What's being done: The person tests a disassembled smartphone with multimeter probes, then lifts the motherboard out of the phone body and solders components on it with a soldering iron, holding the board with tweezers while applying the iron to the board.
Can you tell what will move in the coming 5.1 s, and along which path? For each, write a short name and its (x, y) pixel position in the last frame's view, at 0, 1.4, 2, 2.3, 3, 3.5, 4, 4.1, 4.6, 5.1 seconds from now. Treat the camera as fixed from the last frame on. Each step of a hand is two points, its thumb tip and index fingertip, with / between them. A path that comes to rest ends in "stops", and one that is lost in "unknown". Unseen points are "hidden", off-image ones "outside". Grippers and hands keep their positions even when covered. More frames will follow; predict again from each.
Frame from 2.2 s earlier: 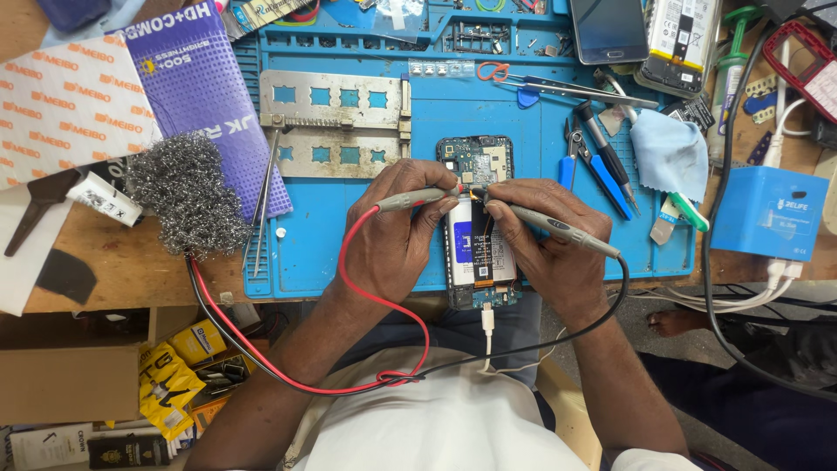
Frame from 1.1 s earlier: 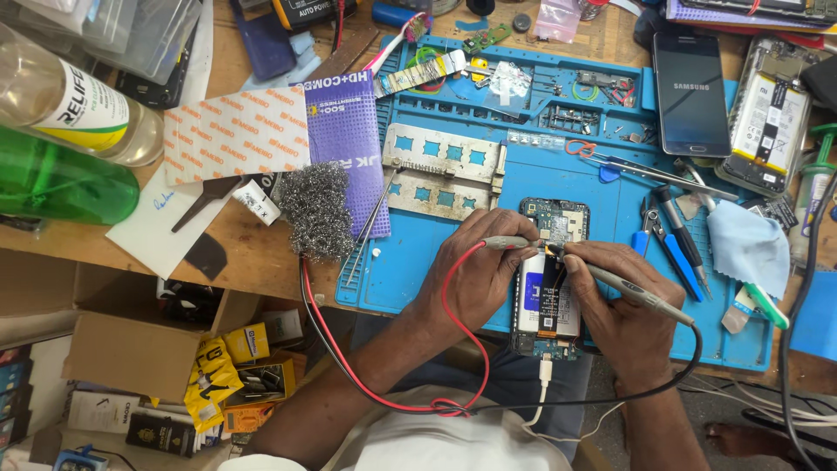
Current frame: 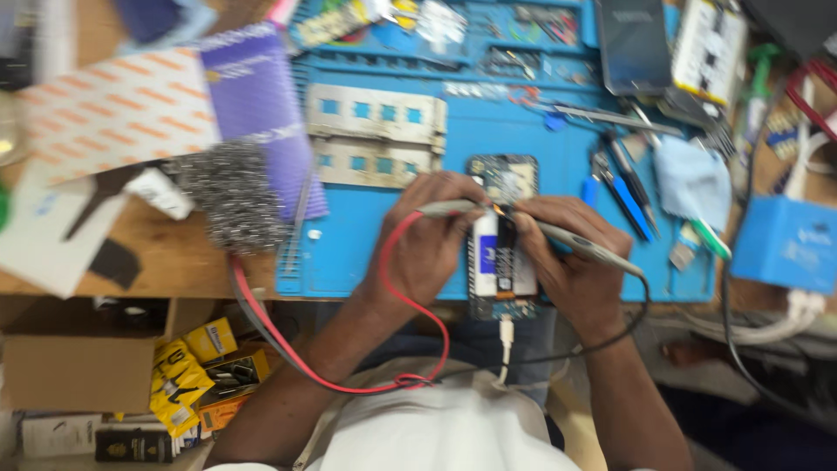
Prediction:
grey multimeter probe with black lead: (575, 242) (580, 244) (582, 242) (573, 241) (640, 233) (584, 291) (582, 289) (558, 286) (579, 284) (553, 267)
right hand: (521, 219)/(524, 206) (519, 221)/(522, 203) (521, 220)/(524, 202) (520, 221)/(524, 205) (590, 203)/(585, 195) (550, 254)/(550, 229) (541, 267)/(553, 242) (523, 268)/(533, 239) (537, 263)/(552, 237) (503, 268)/(520, 213)

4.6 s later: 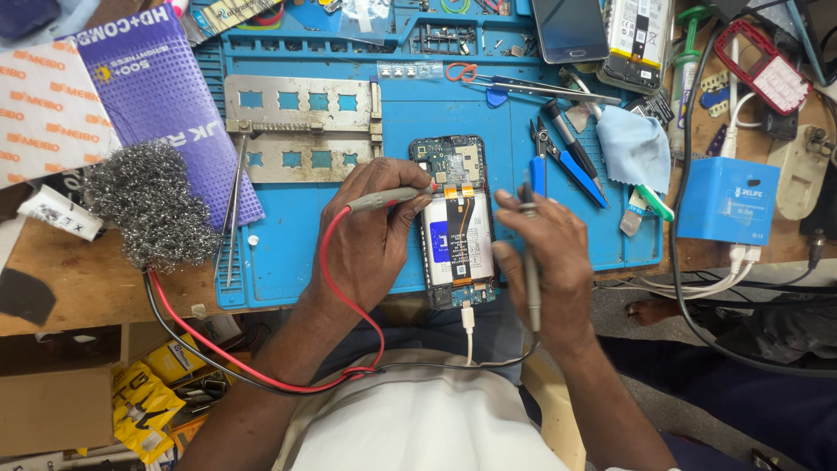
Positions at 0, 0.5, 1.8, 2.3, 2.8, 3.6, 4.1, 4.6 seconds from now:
grey multimeter probe with red lead: (387, 198) (390, 196) (355, 205) (359, 202) (361, 200) (357, 251) hidden hidden
grey multimeter probe with black lead: (531, 262) (504, 248) (492, 238) (490, 224) (489, 221) (530, 254) hidden hidden
left hand: (430, 195)/(421, 182) (431, 196)/(422, 183) (411, 189)/(400, 174) (417, 189)/(403, 174) (416, 187)/(404, 173) (385, 283)/(399, 246) (123, 375)/(154, 364) (360, 263)/(365, 214)
right hand: (490, 245)/(501, 217) (455, 253)/(467, 196) (446, 250)/(468, 192) (443, 246)/(471, 176) (442, 246)/(470, 173) (493, 225)/(515, 186) (280, 430)/(289, 389) (505, 142)/(493, 101)

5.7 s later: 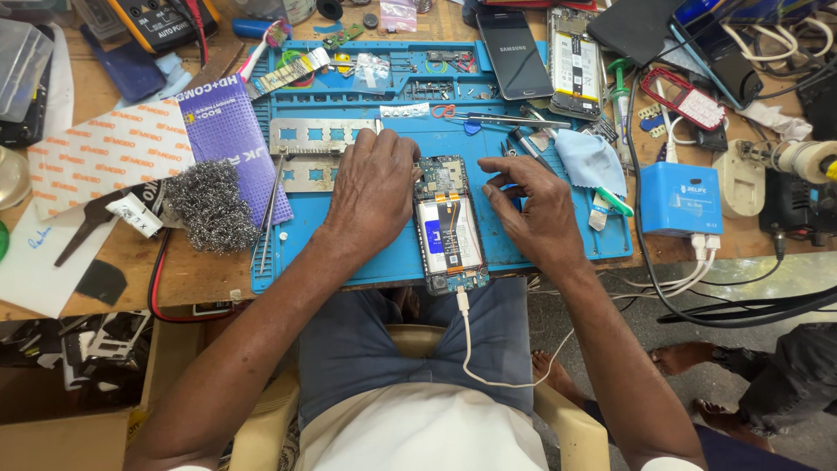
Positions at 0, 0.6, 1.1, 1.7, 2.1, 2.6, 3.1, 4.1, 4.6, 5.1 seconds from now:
left hand: (415, 175)/(411, 160) (416, 166)/(422, 148) (384, 229)/(419, 196) (393, 235)/(422, 194) (392, 235)/(421, 193) (392, 231)/(416, 196) (396, 186)/(418, 144) (416, 181)/(430, 144) (431, 187)/(441, 146) (435, 185)/(437, 160)
right hand: (488, 189)/(483, 162) (468, 183)/(466, 146) (465, 193)/(462, 169) (458, 210)/(439, 192) (460, 216)/(436, 198) (468, 205)/(440, 189) (474, 204)/(438, 183) (474, 171)/(452, 139) (477, 183)/(473, 138) (466, 187)/(467, 141)

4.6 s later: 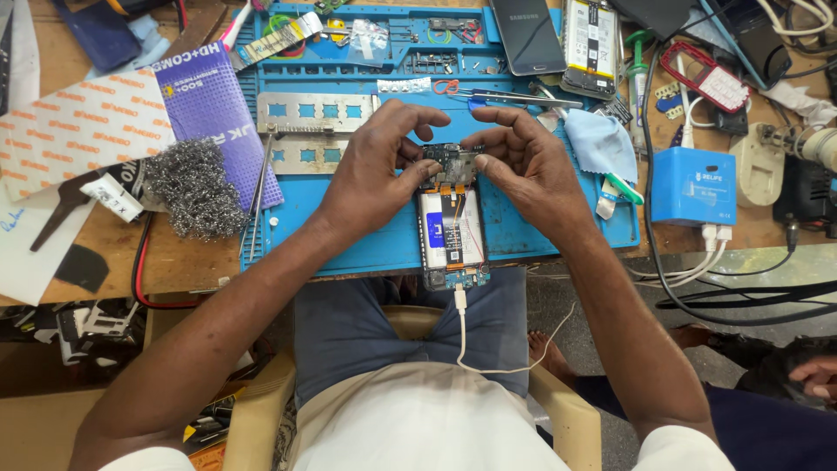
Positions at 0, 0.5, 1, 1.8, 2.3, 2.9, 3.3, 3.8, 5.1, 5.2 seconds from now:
smartphone motherboard: (449, 166) (451, 161) (451, 161) (450, 162) (448, 164) (447, 167) (442, 165) (411, 198) (401, 205) (401, 206)
left hand: (431, 168)/(443, 123) (436, 166)/(438, 139) (452, 170)/(449, 153) (450, 174)/(453, 157) (449, 180)/(452, 158) (414, 166)/(413, 126) (419, 180)/(425, 140) (397, 190)/(404, 188) (396, 198)/(393, 196) (398, 199)/(393, 194)
right hand: (480, 164)/(477, 115) (468, 169)/(471, 117) (473, 169)/(478, 120) (530, 184)/(546, 135) (490, 196)/(500, 158) (472, 187)/(474, 167) (465, 185)/(468, 164) (468, 207)/(469, 187) (421, 245)/(408, 203) (421, 245)/(408, 202)

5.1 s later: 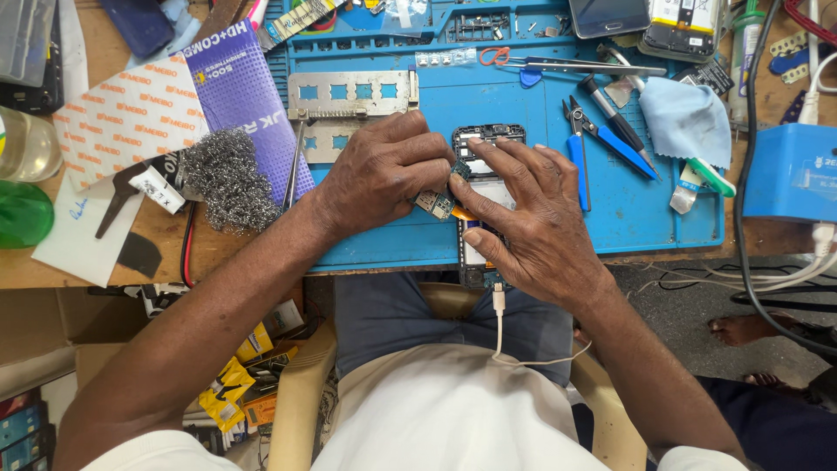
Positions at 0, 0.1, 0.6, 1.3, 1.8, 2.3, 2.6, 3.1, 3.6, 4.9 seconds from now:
smartphone motherboard: (442, 191) (442, 191) (444, 188) (440, 191) (441, 192) (440, 194) (442, 189) (442, 193) (442, 187) (496, 136)
left hand: (437, 182)/(434, 180) (440, 182)/(434, 179) (440, 176)/(432, 182) (442, 180)/(430, 180) (439, 179)/(427, 183) (441, 184)/(428, 185) (442, 177)/(426, 184) (442, 180)/(428, 183) (443, 179)/(427, 179) (502, 127)/(529, 108)
right hand: (463, 235)/(451, 188) (463, 234)/(451, 187) (475, 224)/(469, 168) (460, 231)/(449, 182) (464, 223)/(453, 173) (463, 224)/(452, 176) (474, 215)/(464, 163) (465, 222)/(454, 176) (456, 250)/(440, 210) (505, 178)/(484, 116)

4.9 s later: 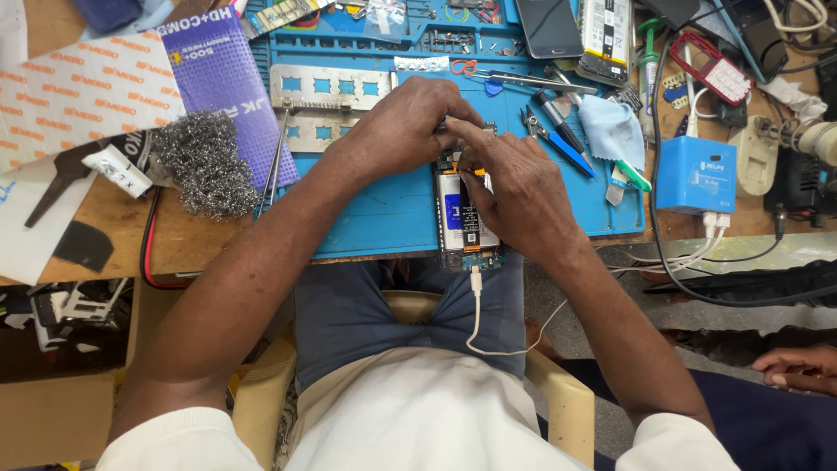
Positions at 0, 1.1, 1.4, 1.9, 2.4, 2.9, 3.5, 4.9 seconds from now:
opened smartphone body with battery: (468, 209) (468, 209) (484, 189) (479, 190) (486, 188) (480, 187) (483, 186) (488, 187)
smartphone motherboard: (460, 141) (464, 146) (462, 135) (459, 135) (465, 127) stops
white USB charging cable: (476, 281) (476, 281) (519, 255) (521, 265) hidden hidden hidden hidden
left hand: (466, 133)/(489, 118) (472, 149)/(470, 129) (456, 134)/(459, 112) (450, 138)/(458, 113) (458, 136)/(475, 101) (463, 125)/(487, 87) stops
right hand: (469, 179)/(455, 120) (452, 312)/(474, 293) (502, 258)/(512, 249) (498, 264)/(508, 251) (549, 247)/(556, 230) (472, 157)/(463, 134) (507, 147)/(499, 119) (494, 152)/(482, 123)

